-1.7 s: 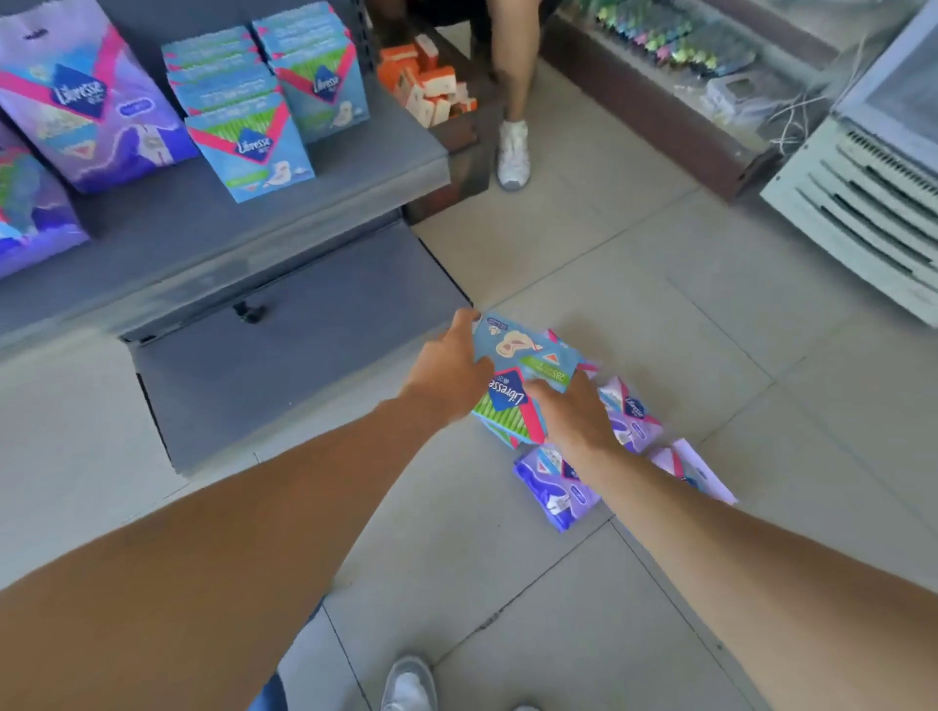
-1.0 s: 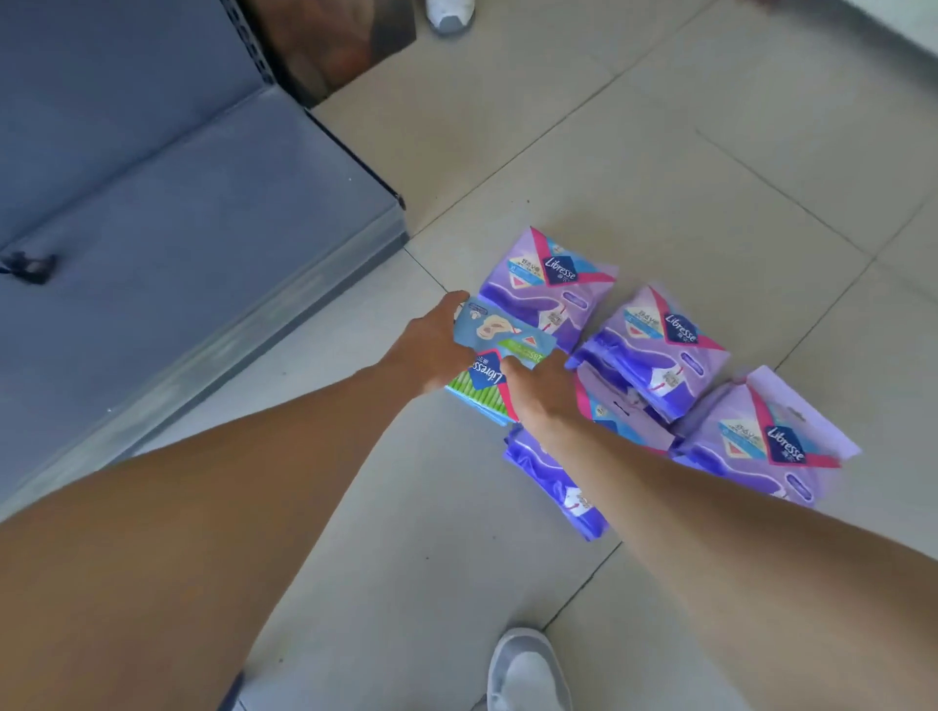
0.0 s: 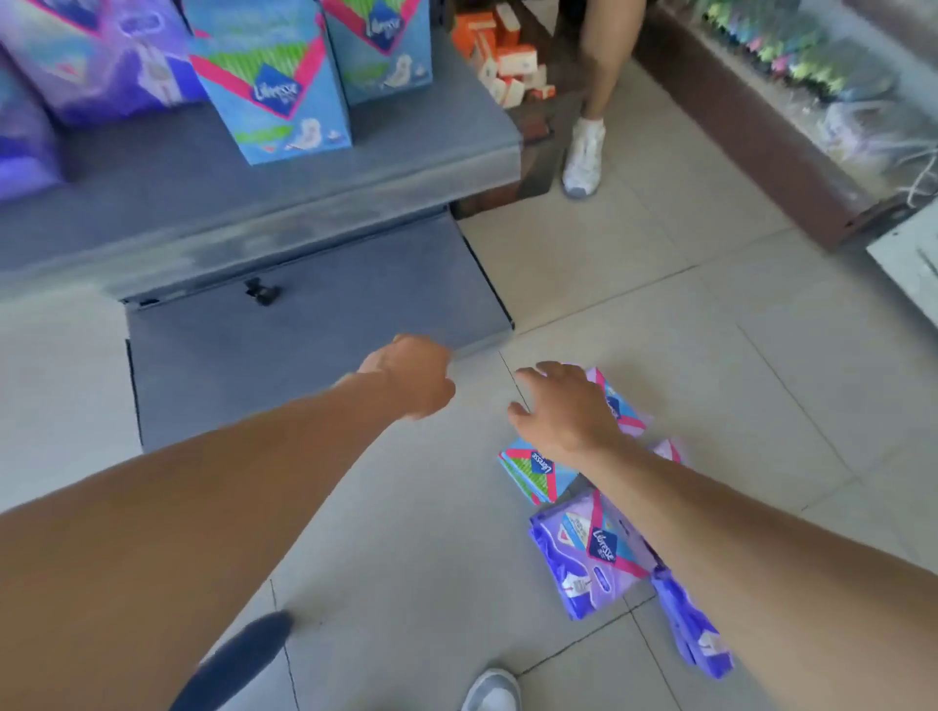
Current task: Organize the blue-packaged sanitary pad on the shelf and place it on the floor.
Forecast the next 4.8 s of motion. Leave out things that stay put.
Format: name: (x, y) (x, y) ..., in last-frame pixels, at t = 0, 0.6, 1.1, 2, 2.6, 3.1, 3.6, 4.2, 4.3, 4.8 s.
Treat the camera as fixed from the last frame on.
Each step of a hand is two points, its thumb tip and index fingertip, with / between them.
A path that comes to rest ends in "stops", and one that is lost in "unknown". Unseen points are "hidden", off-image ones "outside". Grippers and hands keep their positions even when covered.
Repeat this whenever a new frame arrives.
stack of blue sanitary pad packs: (273, 91) (273, 91) (273, 91) (260, 81) (426, 159) (580, 436) (570, 463) (561, 459) (561, 460) (565, 453)
left hand: (441, 376)/(444, 358) outside (101, 152)/(26, 43) (215, 82)/(161, 33) (327, 138)/(329, 74) (547, 390)/(542, 367) (547, 444)/(553, 419) (552, 442)/(549, 416) (549, 443)/(549, 417) (544, 431)/(546, 421)
right hand: (513, 399)/(520, 372) (69, 160)/(143, 112) (240, 91)/(330, 49) (262, 110)/(281, 59) (441, 163)/(469, 145) (587, 456)/(596, 443) (569, 466)/(579, 467) (571, 461)/(587, 468) (573, 462)/(586, 469) (575, 450)/(583, 463)

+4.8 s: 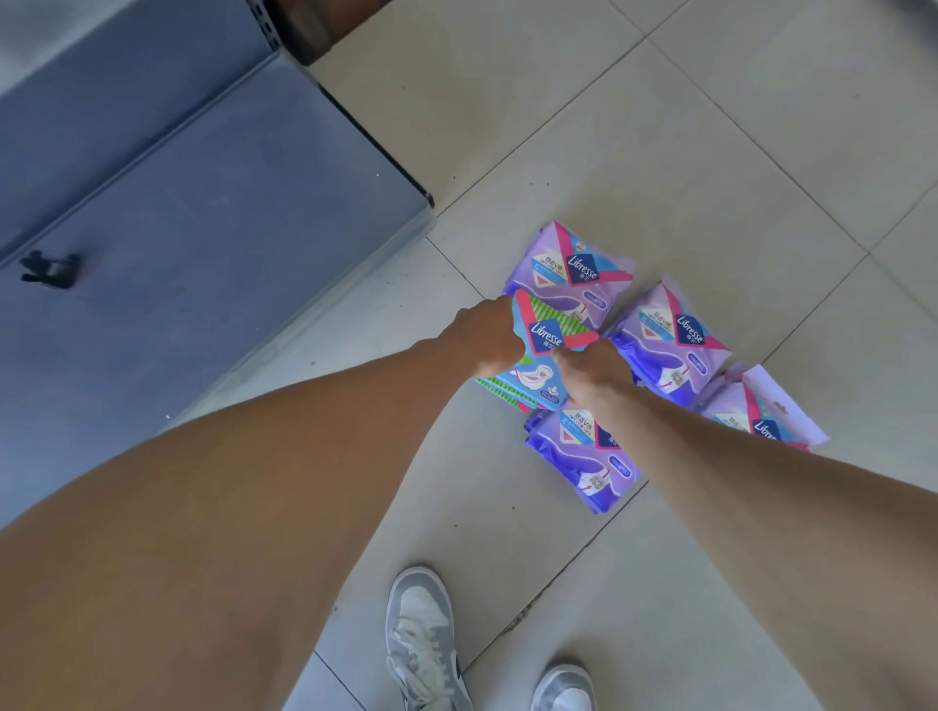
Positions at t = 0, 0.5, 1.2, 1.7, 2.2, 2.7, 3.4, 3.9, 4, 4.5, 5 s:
stack of blue sanitary pad packs: (545, 349) (521, 361) stops
stack of small blue pad packs: hidden hidden hidden hidden hidden hidden (383, 152) (401, 360) (400, 365) (427, 334) (415, 343)
left hand: (511, 342)/(509, 325) (376, 325)/(396, 289) unknown
right hand: (557, 349)/(571, 359) (520, 311)/(520, 264) unknown

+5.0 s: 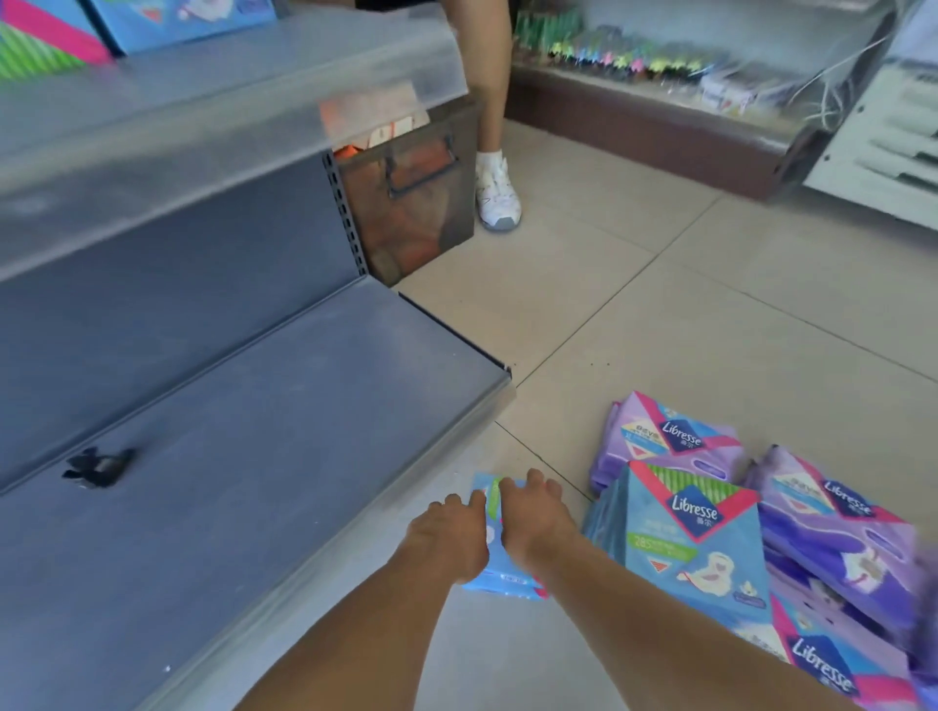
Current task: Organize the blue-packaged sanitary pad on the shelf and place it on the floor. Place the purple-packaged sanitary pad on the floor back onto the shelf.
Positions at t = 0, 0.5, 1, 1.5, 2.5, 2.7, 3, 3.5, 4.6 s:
left hand: (472, 537)/(474, 487) (488, 445)/(496, 437) (347, 253)/(386, 254) unknown
right hand: (515, 520)/(510, 488) (550, 429)/(532, 409) (467, 186)/(469, 191) unknown

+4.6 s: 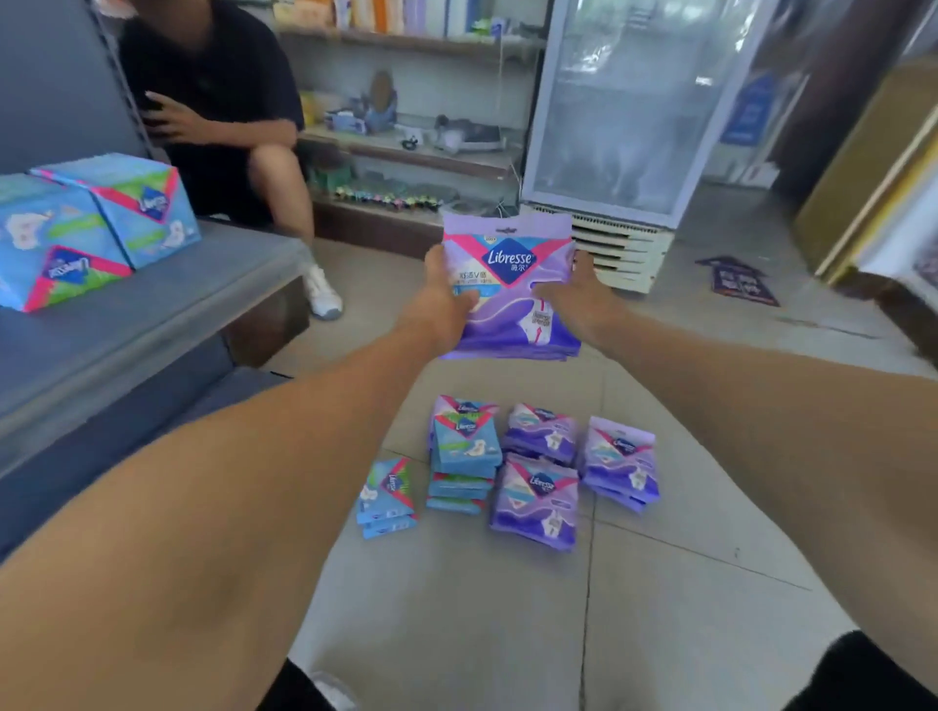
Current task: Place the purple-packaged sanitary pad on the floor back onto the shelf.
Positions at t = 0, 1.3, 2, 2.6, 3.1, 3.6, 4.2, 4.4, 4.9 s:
pair of purple sanitary pad bags: (509, 284) (631, 531) stops
purple sanitary pad bag: outside outside outside outside outside outside outside (31, 104) (549, 249)
left hand: (471, 293)/(442, 254) (620, 558)/(620, 511) (546, 414)/(542, 373) outside outside outside outside (37, 213)/outside (527, 315)/(520, 230)
right hand: (532, 284)/(563, 257) (631, 550)/(648, 519) (574, 410)/(581, 387) (2, 337)/(13, 286) outside outside outside (85, 208)/(173, 83) (537, 305)/(600, 254)

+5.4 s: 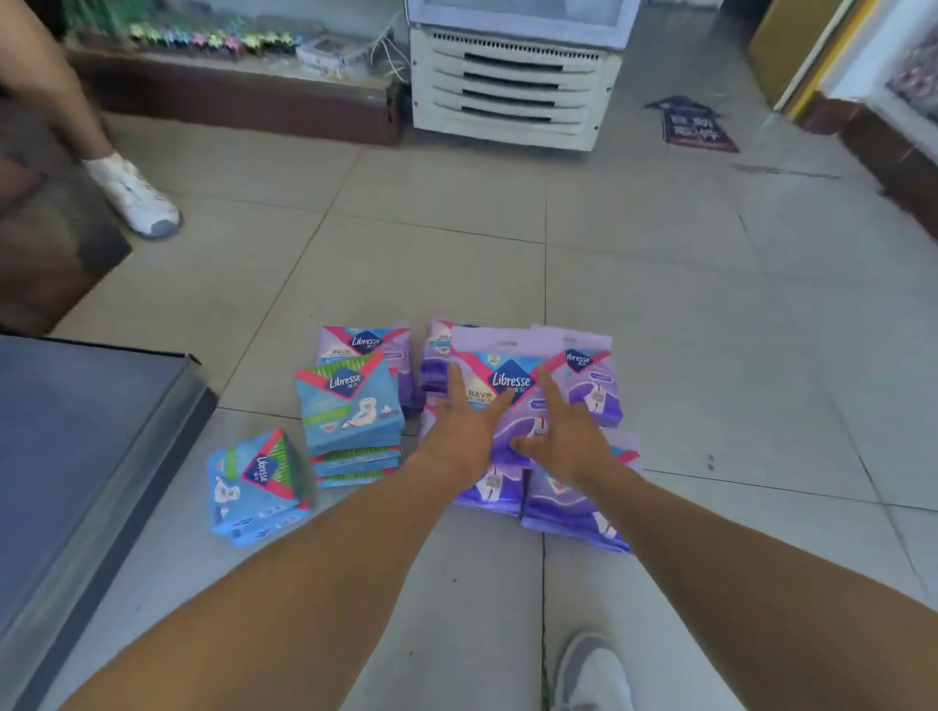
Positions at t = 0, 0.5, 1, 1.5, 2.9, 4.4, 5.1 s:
purple sanitary pad bag: (507, 393) (497, 430) (474, 431) stops
blue sanitary pad pack: outside outside outside outside hidden outside (195, 492)
blue sanitary pad pack: outside outside outside outside outside outside (192, 475)
left hand: (473, 453)/(509, 386) (462, 475)/(493, 426) (413, 400)/(421, 385) unknown
right hand: (516, 440)/(542, 364) (504, 476)/(515, 421) (485, 392)/(483, 379) outside outside outside (190, 468)/(217, 420)

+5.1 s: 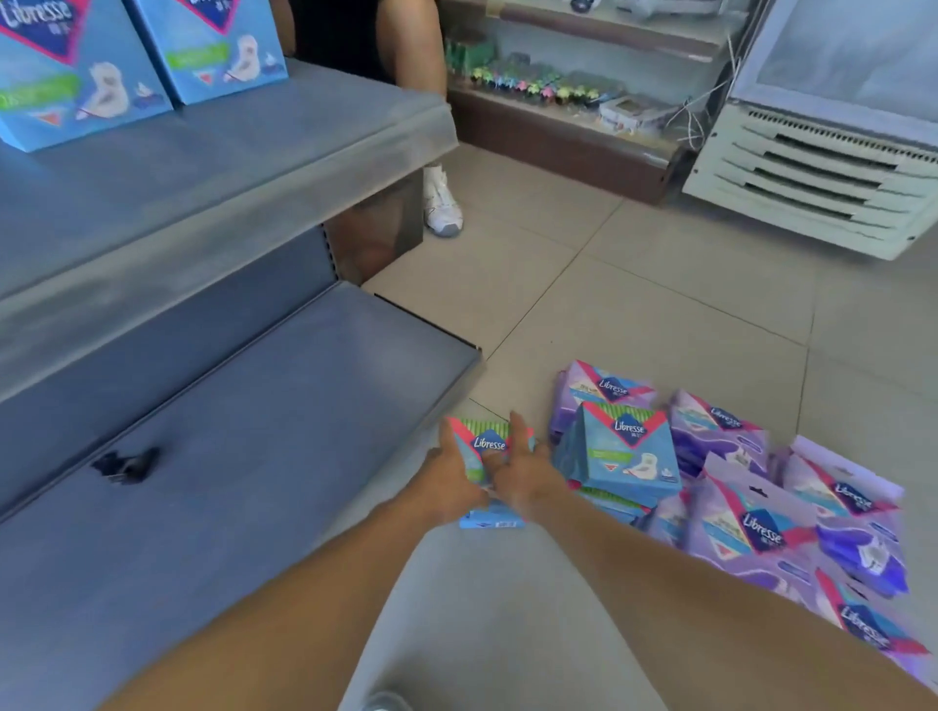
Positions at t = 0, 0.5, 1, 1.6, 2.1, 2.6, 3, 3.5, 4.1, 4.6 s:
blue sanitary pad pack: (485, 472) (490, 477) (486, 508) hidden hidden hidden hidden hidden hidden hidden
blue sanitary pad pack: (66, 66) (66, 66) (66, 66) (66, 66) (66, 66) (57, 43) (26, 53) outside (527, 284) (552, 592)
blue sanitary pad pack: (217, 41) (217, 41) (217, 41) (217, 41) (217, 41) (220, 16) (215, 32) outside (565, 294) (555, 579)
left hand: (491, 507)/(443, 412) (475, 496)/(481, 429) (453, 471)/(458, 419) outside/(6, 134) outside outside outside outside (519, 230)/(480, 264) (560, 633)/(531, 567)
right hand: (488, 451)/(508, 416) (488, 451)/(504, 419) (504, 444)/(502, 415) (172, 162)/(218, 129) outside outside outside outside (635, 289)/(628, 276) (582, 557)/(592, 561)

